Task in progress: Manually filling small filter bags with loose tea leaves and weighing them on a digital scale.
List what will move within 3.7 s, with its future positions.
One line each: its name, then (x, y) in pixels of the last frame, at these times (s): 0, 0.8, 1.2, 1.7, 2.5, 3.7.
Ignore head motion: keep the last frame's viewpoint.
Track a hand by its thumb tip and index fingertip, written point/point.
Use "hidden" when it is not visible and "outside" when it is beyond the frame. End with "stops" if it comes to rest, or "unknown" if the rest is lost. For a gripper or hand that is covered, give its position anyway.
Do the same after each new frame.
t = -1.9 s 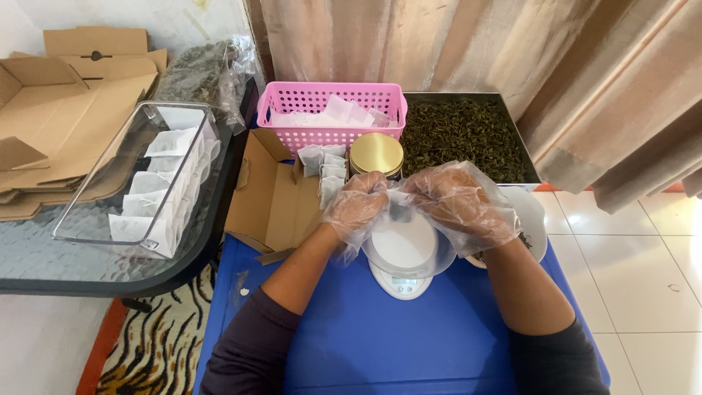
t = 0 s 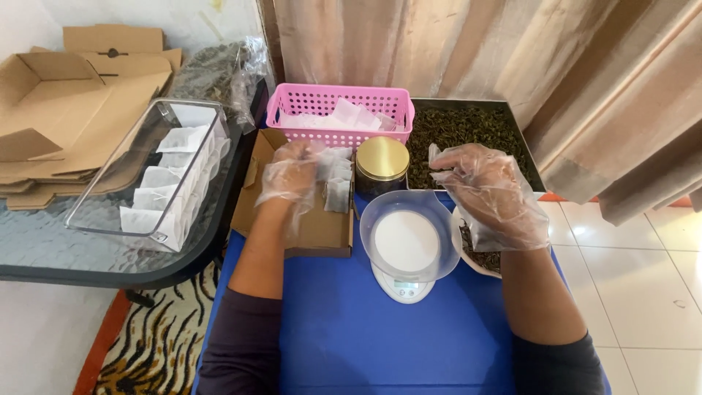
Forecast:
left hand: (314, 161)/(312, 160) (305, 167)/(307, 176) (314, 185)/(309, 184) (316, 178)/(316, 180) (402, 213)/(393, 218) (361, 194)/(351, 170)
right hand: (447, 175)/(440, 180) (439, 172)/(432, 163) (439, 176)/(432, 166) (438, 175)/(429, 168) (455, 176)/(450, 166) (442, 175)/(436, 167)

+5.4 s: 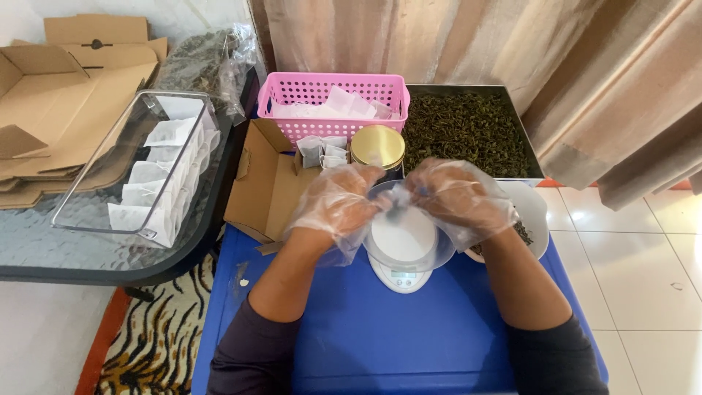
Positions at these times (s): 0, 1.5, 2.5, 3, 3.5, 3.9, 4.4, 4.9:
filled white tea filter bag: (398, 201) (401, 189) (405, 191) (405, 192) (402, 215) (402, 215) (401, 218) (382, 173)
left hand: (362, 183)/(376, 169) (392, 182)/(393, 187) (404, 176)/(404, 173) (410, 185)/(410, 183) (378, 160)/(377, 151) (378, 159)/(376, 151) (378, 164)/(372, 153) (300, 125)/(298, 116)
right hand: (409, 197)/(415, 193) (431, 179)/(423, 171) (417, 180)/(405, 172) (415, 207)/(404, 195) (457, 179)/(427, 180) (476, 178)/(460, 164) (422, 209)/(422, 197) (386, 171)/(397, 175)

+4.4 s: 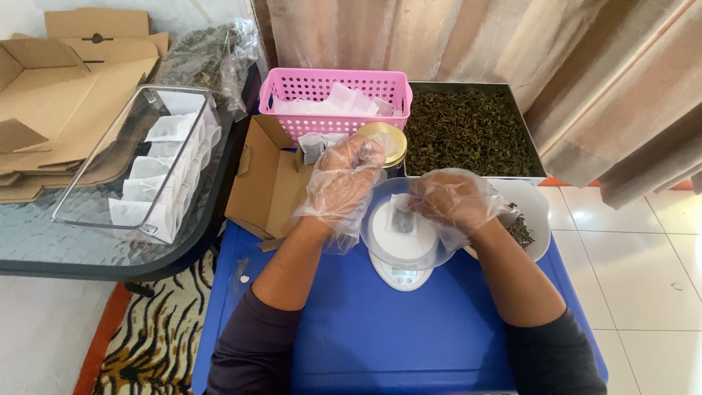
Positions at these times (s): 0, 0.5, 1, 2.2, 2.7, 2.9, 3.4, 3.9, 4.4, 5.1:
filled white tea filter bag: (403, 214) (384, 169) (310, 142) hidden hidden hidden hidden (311, 153) stops
flat white filter bag: hidden hidden hidden hidden hidden (339, 95) (360, 91) (375, 140) (380, 144) (382, 162)
left hand: (380, 160)/(374, 149) (302, 120)/(300, 111) (285, 117)/(285, 108) (308, 121)/(313, 112) (301, 115)/(305, 106) (299, 116)/(302, 108) (322, 134)/(325, 121) (367, 155)/(365, 125) (378, 156)/(381, 142) (378, 151)/(380, 152)
right hand: (424, 205)/(423, 194) (388, 166)/(399, 171) (328, 110)/(331, 113) (386, 123)/(375, 126) (355, 121)/(362, 108) (344, 101)/(349, 95) (362, 82)/(365, 82) (402, 137)/(393, 136) (380, 155)/(372, 152) (374, 169)/(367, 157)

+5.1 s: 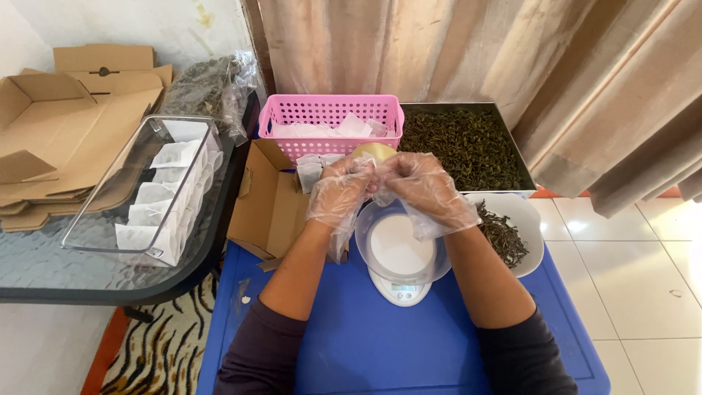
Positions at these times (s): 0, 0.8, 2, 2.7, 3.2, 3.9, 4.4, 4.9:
flat white filter bag: (377, 181) (377, 184) (378, 190) (384, 190) (382, 196) (383, 190) (385, 192) (389, 194)
right hand: (371, 187)/(363, 177) (373, 189)/(369, 178) (390, 188)/(386, 183) (397, 202)/(393, 204) (399, 200)/(396, 200) (470, 159)/(467, 155) (452, 134)/(451, 137) (407, 177)/(403, 172)

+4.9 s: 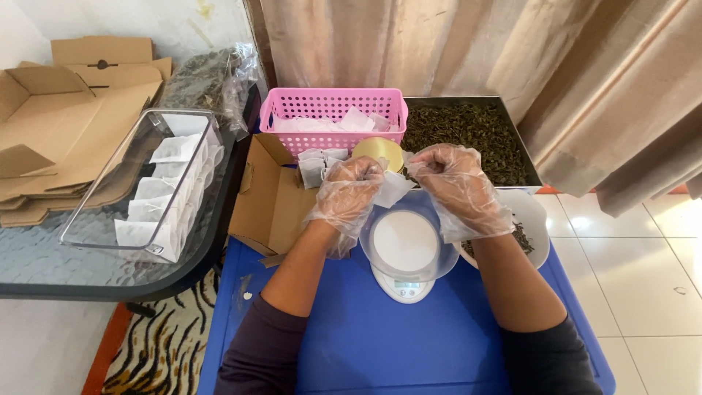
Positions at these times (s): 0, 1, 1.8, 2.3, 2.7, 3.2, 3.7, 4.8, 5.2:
left hand: (378, 174)/(380, 175) (381, 173)/(384, 172) (371, 174)/(373, 172) (379, 174)/(382, 170) (380, 177)/(385, 170) (378, 183)/(383, 176) (382, 180)/(387, 175) (370, 185)/(381, 180) (373, 184)/(382, 180)
right hand: (412, 171)/(408, 166) (411, 175)/(400, 170) (404, 183)/(399, 172) (406, 186)/(402, 169) (407, 198)/(407, 193) (402, 203)/(408, 201) (400, 190)/(389, 173) (469, 150)/(466, 145) (442, 166)/(430, 162)

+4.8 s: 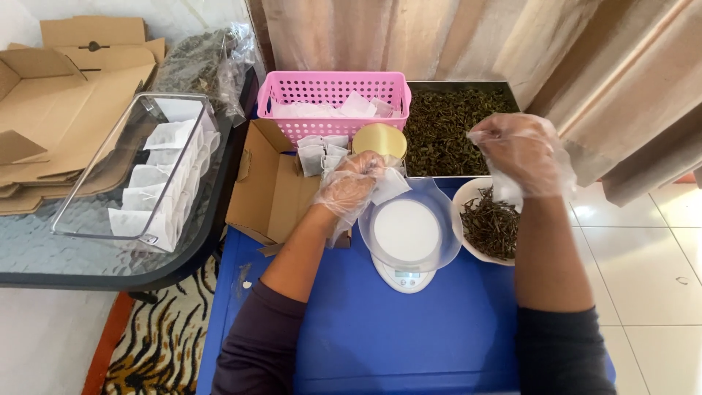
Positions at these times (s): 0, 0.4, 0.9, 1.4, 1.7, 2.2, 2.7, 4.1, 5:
left hand: (371, 174)/(382, 169) (374, 173)/(383, 169) (373, 177)/(384, 170) (379, 179)/(387, 173) (379, 179)/(388, 173) (384, 175)/(388, 173) (383, 175)/(387, 171) (382, 176)/(387, 175) (386, 180)/(391, 175)
right hand: (474, 137)/(470, 133) (446, 154)/(434, 151) (488, 148)/(495, 141) (463, 128)/(465, 128) (454, 137)/(455, 138) (465, 119)/(464, 117) (479, 144)/(481, 151) (474, 132)/(477, 130) (426, 185)/(423, 186)

